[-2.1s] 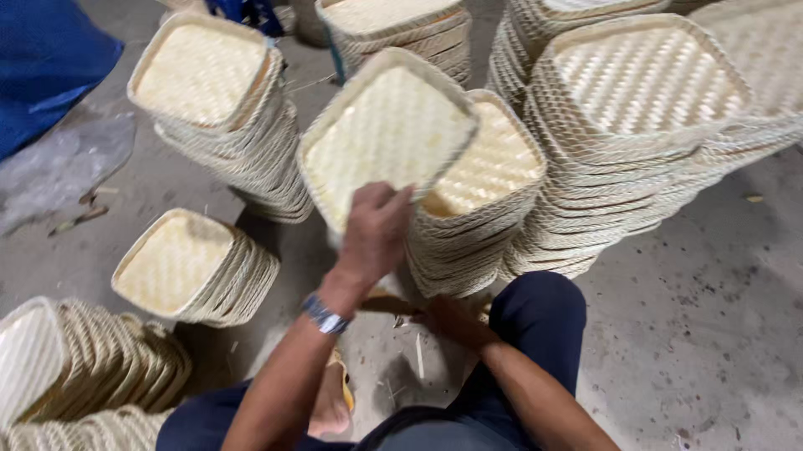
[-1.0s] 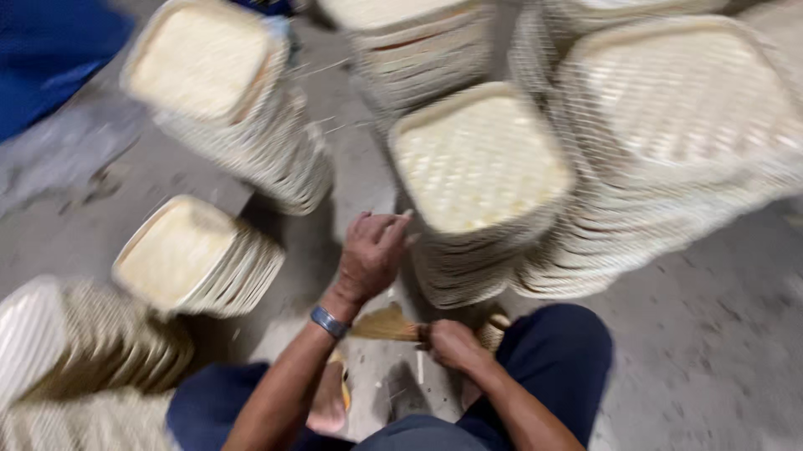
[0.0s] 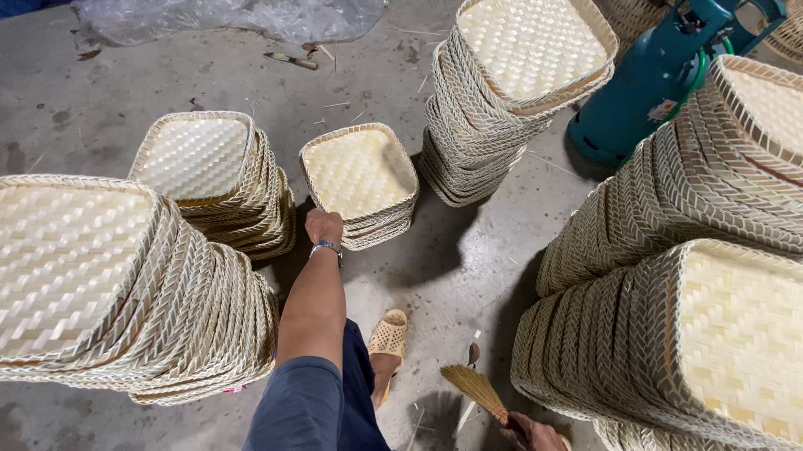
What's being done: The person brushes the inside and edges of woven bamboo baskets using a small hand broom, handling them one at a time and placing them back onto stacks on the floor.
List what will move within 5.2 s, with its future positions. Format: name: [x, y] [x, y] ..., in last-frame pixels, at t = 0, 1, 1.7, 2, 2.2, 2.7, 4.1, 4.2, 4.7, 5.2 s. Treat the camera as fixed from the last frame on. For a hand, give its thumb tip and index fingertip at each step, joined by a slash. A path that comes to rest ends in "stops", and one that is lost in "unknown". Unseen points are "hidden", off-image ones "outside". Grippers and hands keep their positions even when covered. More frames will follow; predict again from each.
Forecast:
small straw hand broom: [483, 397] [516, 302] [523, 283] [534, 328] [605, 273] [644, 311] [506, 322] [447, 360] [456, 357] [635, 290]
square woven bamboo basket: [359, 172] [413, 205] [479, 278] [482, 279] [496, 328] [499, 346] [476, 295] [477, 273] [463, 252] [502, 328]
left hand: [331, 216]/[331, 221] [346, 215]/[344, 207] [405, 303]/[406, 282] [399, 299]/[399, 276] [406, 302]/[410, 282] [451, 311]/[447, 287] [417, 287]/[416, 254] [419, 272]/[412, 240] [413, 258]/[401, 221] [494, 401]/[518, 381]
right hand: [502, 427]/[509, 409] [536, 373]/[546, 346] [540, 342]/[536, 317] [568, 382]/[561, 365] [605, 367]/[622, 339] [573, 374]/[584, 375] [533, 395]/[526, 365] [491, 437]/[481, 401] [504, 422]/[486, 401] [552, 354]/[568, 361]

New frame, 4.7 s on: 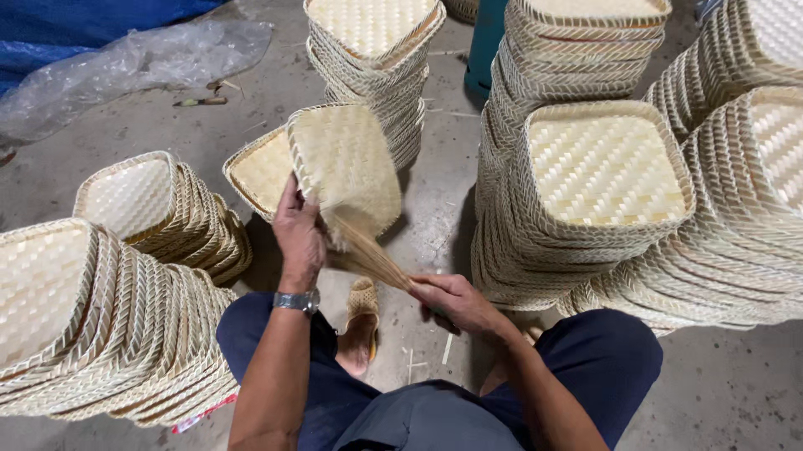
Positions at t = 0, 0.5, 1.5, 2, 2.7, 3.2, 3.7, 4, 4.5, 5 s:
small straw hand broom: [374, 257] [470, 150] [445, 196] [451, 285] [463, 313] [463, 313] [468, 316] [472, 319] [458, 322] [456, 326]
square woven bamboo basket: [344, 172] [391, 216] [371, 208] [382, 165] [596, 153] [592, 155] [595, 161] [613, 167] stops
left hand: [315, 195]/[297, 171] [413, 278]/[423, 254] [317, 218]/[313, 201] [318, 196]/[314, 174] [527, 124]/[529, 135] [523, 144]/[524, 142] [519, 148]/[533, 137] [516, 151]/[501, 153] [325, 204]/[314, 200] [290, 212]/[290, 207]
right hand: [422, 287]/[412, 284] [434, 221]/[452, 224] [489, 234]/[476, 220] [487, 315]/[481, 302] [491, 339]/[492, 335] [496, 342]/[496, 343] [498, 342]/[498, 341] [496, 343]/[497, 336] [485, 341]/[481, 329] [478, 343]/[479, 332]

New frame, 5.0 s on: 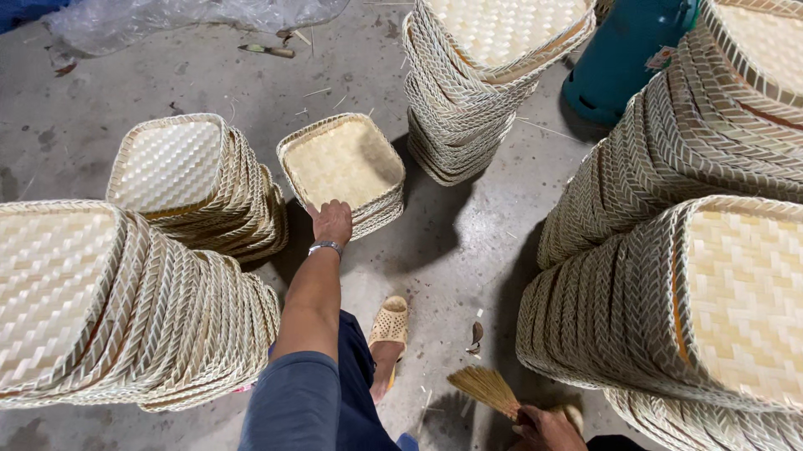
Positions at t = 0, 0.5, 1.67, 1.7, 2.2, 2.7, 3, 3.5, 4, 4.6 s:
small straw hand broom: [493, 393] [510, 316] [499, 277] [476, 276] [497, 310] [621, 261] [621, 281] [527, 294] [457, 311] [476, 341]
square woven bamboo basket: [340, 163] [366, 179] [463, 307] [469, 306] [438, 260] [465, 310] [472, 326] [476, 310] [454, 289] [427, 252]
left hand: [342, 215]/[342, 208] [370, 234]/[373, 236] [394, 288]/[409, 284] [397, 287]/[412, 282] [369, 271]/[376, 273] [369, 279]/[386, 281] [432, 289]/[424, 265] [463, 312]/[466, 293] [419, 286]/[418, 277] [373, 258]/[370, 234]
right hand: [517, 425]/[518, 408] [509, 376]/[527, 385] [512, 348]/[509, 323] [495, 348]/[486, 321] [529, 372]/[513, 355] [575, 343]/[589, 322] [541, 343]/[564, 334] [539, 380]/[557, 349] [506, 385]/[500, 353] [537, 386]/[520, 384]

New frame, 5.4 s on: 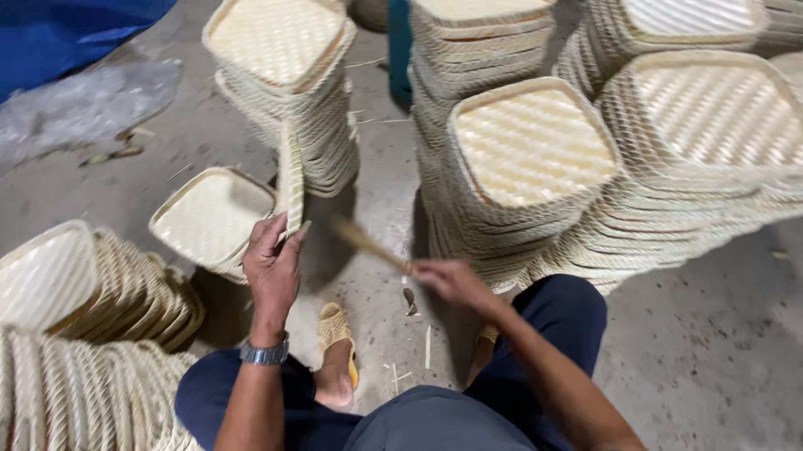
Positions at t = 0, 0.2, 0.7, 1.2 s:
small straw hand broom: [376, 249] [406, 282] hidden hidden
square woven bamboo basket: [290, 179] [361, 145] [555, 123] [536, 130]
left hand: [299, 231]/[286, 207] [386, 212]/[395, 190] [600, 171]/[610, 162] [596, 174]/[593, 170]
right hand: [419, 276]/[410, 267] [437, 302]/[433, 295] [432, 306]/[422, 295] [437, 312]/[432, 299]

